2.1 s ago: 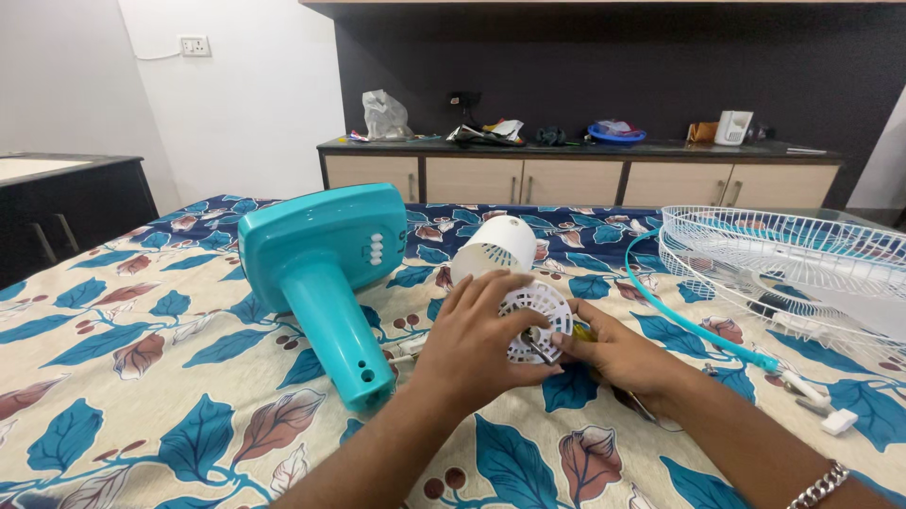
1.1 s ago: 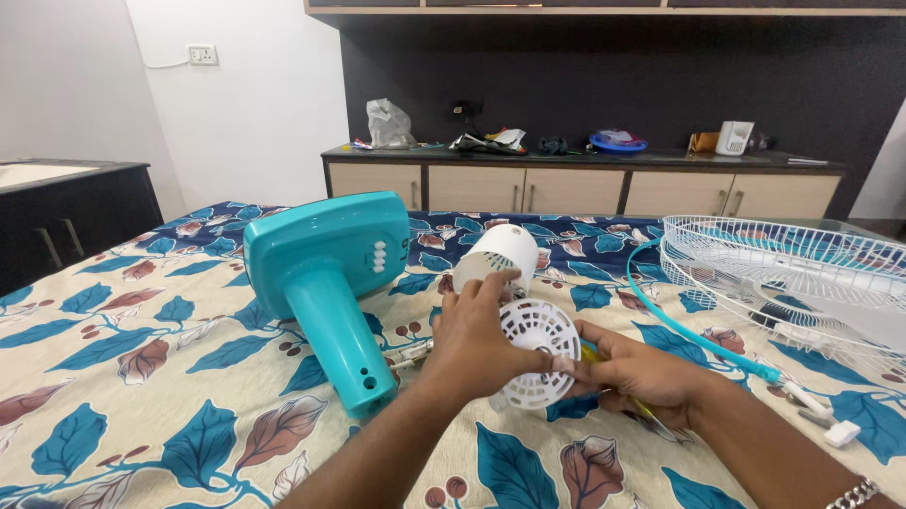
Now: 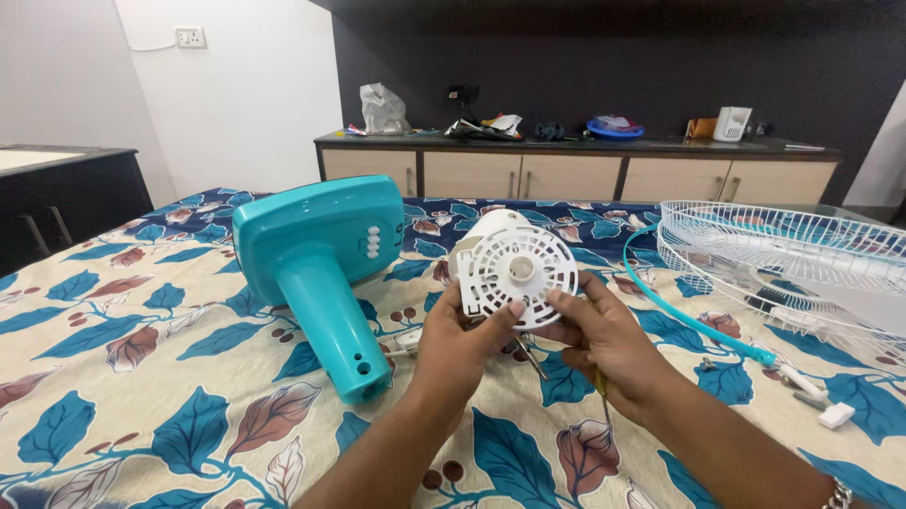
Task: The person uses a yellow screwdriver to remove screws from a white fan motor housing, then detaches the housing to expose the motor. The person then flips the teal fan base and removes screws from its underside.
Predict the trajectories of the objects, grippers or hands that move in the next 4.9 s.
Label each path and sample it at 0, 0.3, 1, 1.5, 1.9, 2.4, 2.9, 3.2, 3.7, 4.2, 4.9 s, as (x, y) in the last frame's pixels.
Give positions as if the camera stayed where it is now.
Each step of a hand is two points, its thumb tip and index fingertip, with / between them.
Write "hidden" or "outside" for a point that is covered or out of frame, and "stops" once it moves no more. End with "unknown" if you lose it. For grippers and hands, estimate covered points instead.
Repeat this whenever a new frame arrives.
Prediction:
white round perforated motor cover plate: (518, 277) (518, 279) (519, 281) (525, 282) (533, 283) (546, 279) (544, 275) (571, 275) (584, 279) hidden (707, 296)
yellow screwdriver: (600, 385) (592, 385) (582, 322) (583, 319) (577, 325) (577, 322) (656, 300) (758, 336) (771, 351) (784, 368) (787, 316)
left hand: (520, 307)/(501, 281) (524, 311)/(492, 287) (521, 321)/(515, 301) (518, 319)/(506, 308) (514, 321)/(506, 309) (522, 319)/(515, 303) (516, 317)/(492, 279) (522, 320)/(492, 276) (529, 319)/(499, 277) (578, 299)/(556, 241) (525, 241)/(511, 208)
right hand: (556, 291)/(549, 280) (547, 309)/(548, 287) (536, 312)/(531, 293) (541, 307)/(569, 274) (526, 325)/(529, 316) (532, 310)/(523, 314) (615, 288)/(602, 293) (702, 342)/(704, 343) (728, 363)/(726, 359) (726, 307)/(716, 293) (747, 332)/(764, 323)

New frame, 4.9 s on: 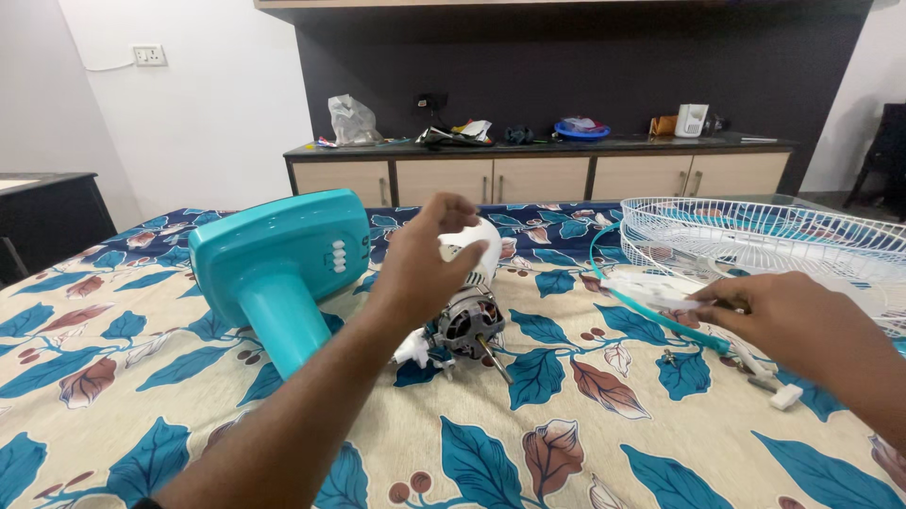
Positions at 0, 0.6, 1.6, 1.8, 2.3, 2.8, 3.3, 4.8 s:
white round perforated motor cover plate: (651, 291) (646, 327) (638, 333) stops
white cylindrical motor housing: (477, 247) (477, 247) (477, 247) (477, 247) (451, 257) (470, 181) (467, 232) (761, 207)
yellow screwdriver: (736, 304) (675, 275) (569, 419) stops
teal fan base with black underside: (279, 269) (279, 269) (254, 262) stops
metal fan motor with shaft: (469, 321) (462, 318) (382, 333) stops
left hand: (484, 249)/(469, 216) (399, 362)/(400, 290) (330, 372)/(344, 323) (353, 344)/(353, 287) (429, 315)/(426, 262) (441, 273)/(378, 193) (507, 286)/(454, 167) (393, 251)/(365, 219)
right hand: (704, 322)/(720, 312) (638, 294)/(661, 271) (572, 358)/(578, 363) (522, 311)/(536, 298) (494, 210)/(491, 227) (552, 184)/(557, 170) (524, 305)/(549, 197) (748, 169)/(810, 144)

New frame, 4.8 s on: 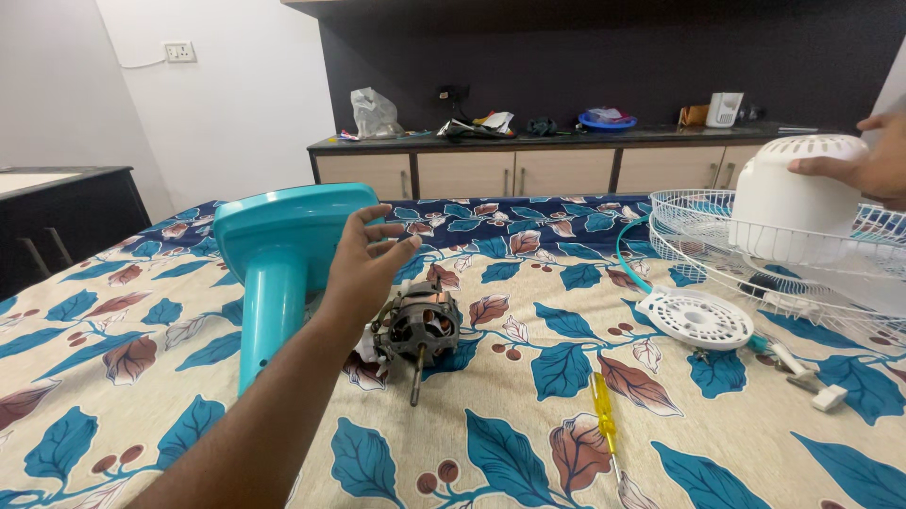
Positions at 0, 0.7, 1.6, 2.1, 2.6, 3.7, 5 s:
white cylindrical motor housing: (796, 198) (776, 205) stops
teal fan base with black underside: (287, 249) (290, 251) (279, 111) (545, 239) (580, 302) (494, 299) (448, 332)
metal fan motor with shaft: (420, 324) (420, 324) (420, 324) (420, 324) (412, 324) (345, 252) (308, 283)
left hand: (416, 242)/(388, 211) (292, 278)/(226, 269) (315, 195)/(277, 160) (450, 240)/(469, 210) (439, 351)/(468, 314) (337, 212)/(317, 240) (327, 287)/(300, 257)
right hand: (780, 160)/(848, 133) (556, 245)/(576, 216) (496, 232)/(493, 242) (649, 242)/(606, 280) (657, 276)/(613, 310) (516, 255)/(474, 191) (535, 346)/(526, 250)

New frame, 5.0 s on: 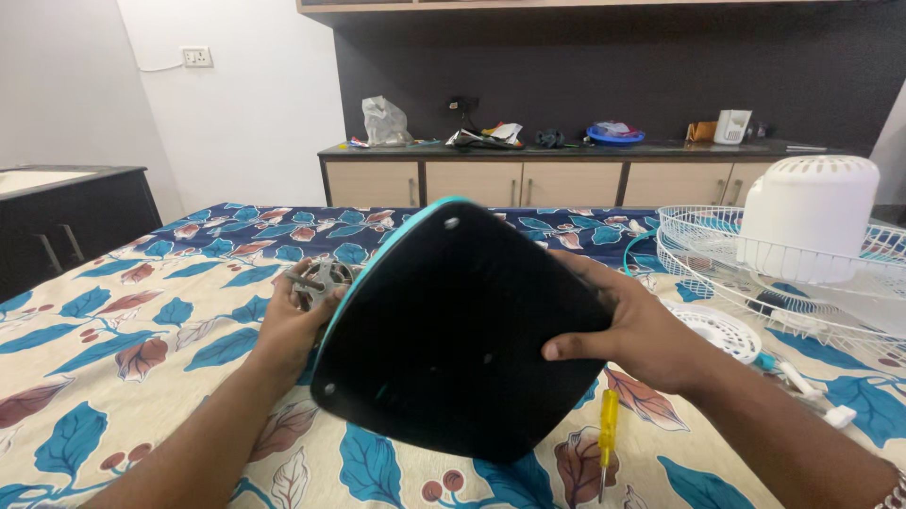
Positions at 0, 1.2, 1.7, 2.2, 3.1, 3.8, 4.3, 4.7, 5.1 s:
yellow screwdriver: (607, 428) (607, 428) (607, 428) (606, 431) (459, 242) (435, 266) (437, 274) stops
teal fan base with black underside: (460, 336) (437, 351) (455, 295) (467, 300) (464, 305) (457, 304) stops
metal fan motor with shaft: (321, 284) (315, 276) (337, 273) (324, 299) stops
small silver screw: (328, 387) (328, 387) (328, 387) (328, 387) (328, 387) (328, 387) (328, 387) (392, 244) (389, 245)
left hand: (338, 289)/(312, 259) (338, 285)/(309, 257) (368, 292)/(331, 249) (388, 270)/(368, 246) (425, 283)/(383, 239) (404, 280)/(376, 236) (392, 274)/(379, 230) stops
right hand: (544, 353)/(537, 257) (534, 336)/(524, 313) (528, 276)/(524, 267) (619, 458)/(571, 411) (456, 247)/(454, 229) (435, 274)/(446, 248) (424, 268)/(450, 254) (424, 269)/(450, 256) (416, 271)/(442, 256)

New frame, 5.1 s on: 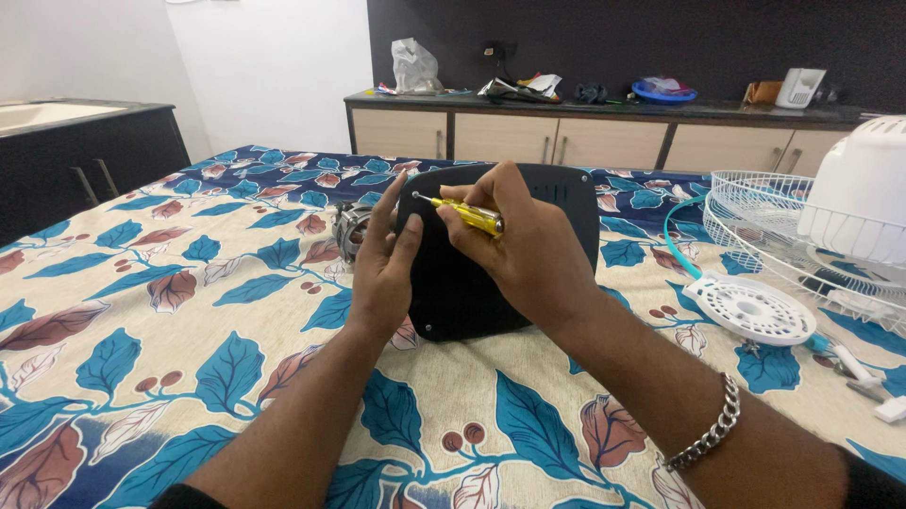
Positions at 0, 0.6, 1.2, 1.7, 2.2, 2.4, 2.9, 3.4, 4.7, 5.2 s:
yellow screwdriver: (469, 213) (432, 209) (426, 197) (428, 207) (431, 216) (432, 219) (422, 191) (417, 210) (422, 198) (415, 200)
teal fan base with black underside: (481, 263) (486, 261) (487, 265) (499, 257) stops
left hand: (412, 220)/(403, 176) (416, 207)/(413, 179) (418, 208)/(422, 195) (408, 213)/(407, 204) (406, 210)/(409, 198) (408, 210)/(411, 198) (410, 209)/(405, 189) (410, 212)/(407, 186) (411, 210)/(411, 189) (411, 213)/(414, 195)
right hand: (444, 215)/(474, 200) (416, 229)/(413, 179) (413, 213)/(394, 141) (390, 230)/(368, 197) (421, 230)/(396, 201) (418, 234)/(399, 196) (424, 209)/(406, 163) (414, 226)/(394, 191) (431, 212)/(413, 189) (420, 216)/(396, 192)

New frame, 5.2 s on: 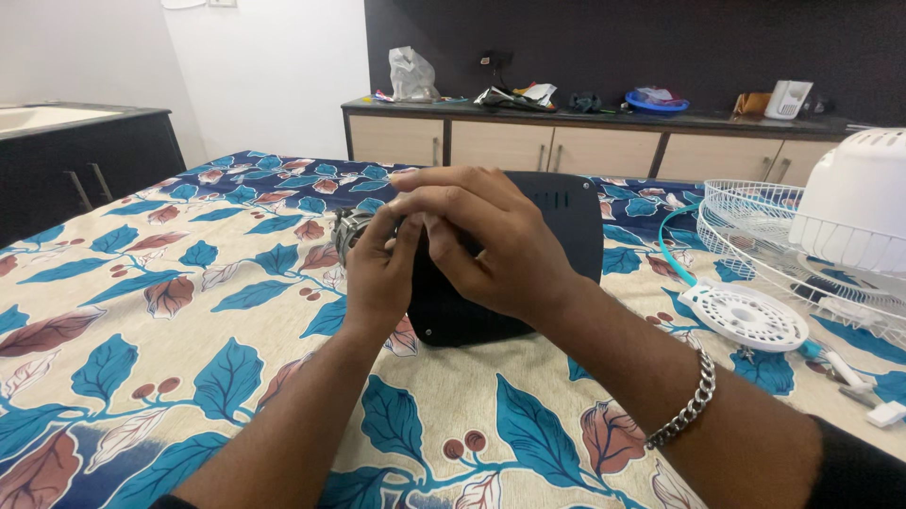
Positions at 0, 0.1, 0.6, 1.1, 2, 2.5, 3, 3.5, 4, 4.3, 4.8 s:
yellow screwdriver: (422, 207) (421, 207) (429, 204) (428, 218) (489, 290) (478, 335) (481, 338) (530, 253) (625, 206) (613, 202) (609, 203)
teal fan base with black underside: (495, 263) (496, 261) (496, 264) (497, 264) (473, 247) (476, 247) stops
small silver screw: hidden hidden hidden hidden hidden (452, 297) (294, 323) (281, 323) hidden hidden hidden
left hand: (414, 219)/(417, 200) (415, 219)/(417, 199) (416, 218)/(418, 194) (415, 220)/(413, 197) (411, 192)/(388, 187) (443, 297)/(443, 290) (294, 328)/(291, 316) (293, 218)/(287, 221) (541, 196)/(552, 147) (557, 203)/(551, 182) (559, 199)/(553, 185)
right hand: (426, 222)/(403, 198) (418, 231)/(403, 196) (431, 210)/(415, 185) (423, 233)/(411, 196) (478, 300)/(484, 290) (458, 365)/(470, 344) (460, 361)/(470, 346) (520, 261)/(514, 260) (619, 206)/(619, 193) (607, 207)/(613, 192) (598, 208)/(607, 190)

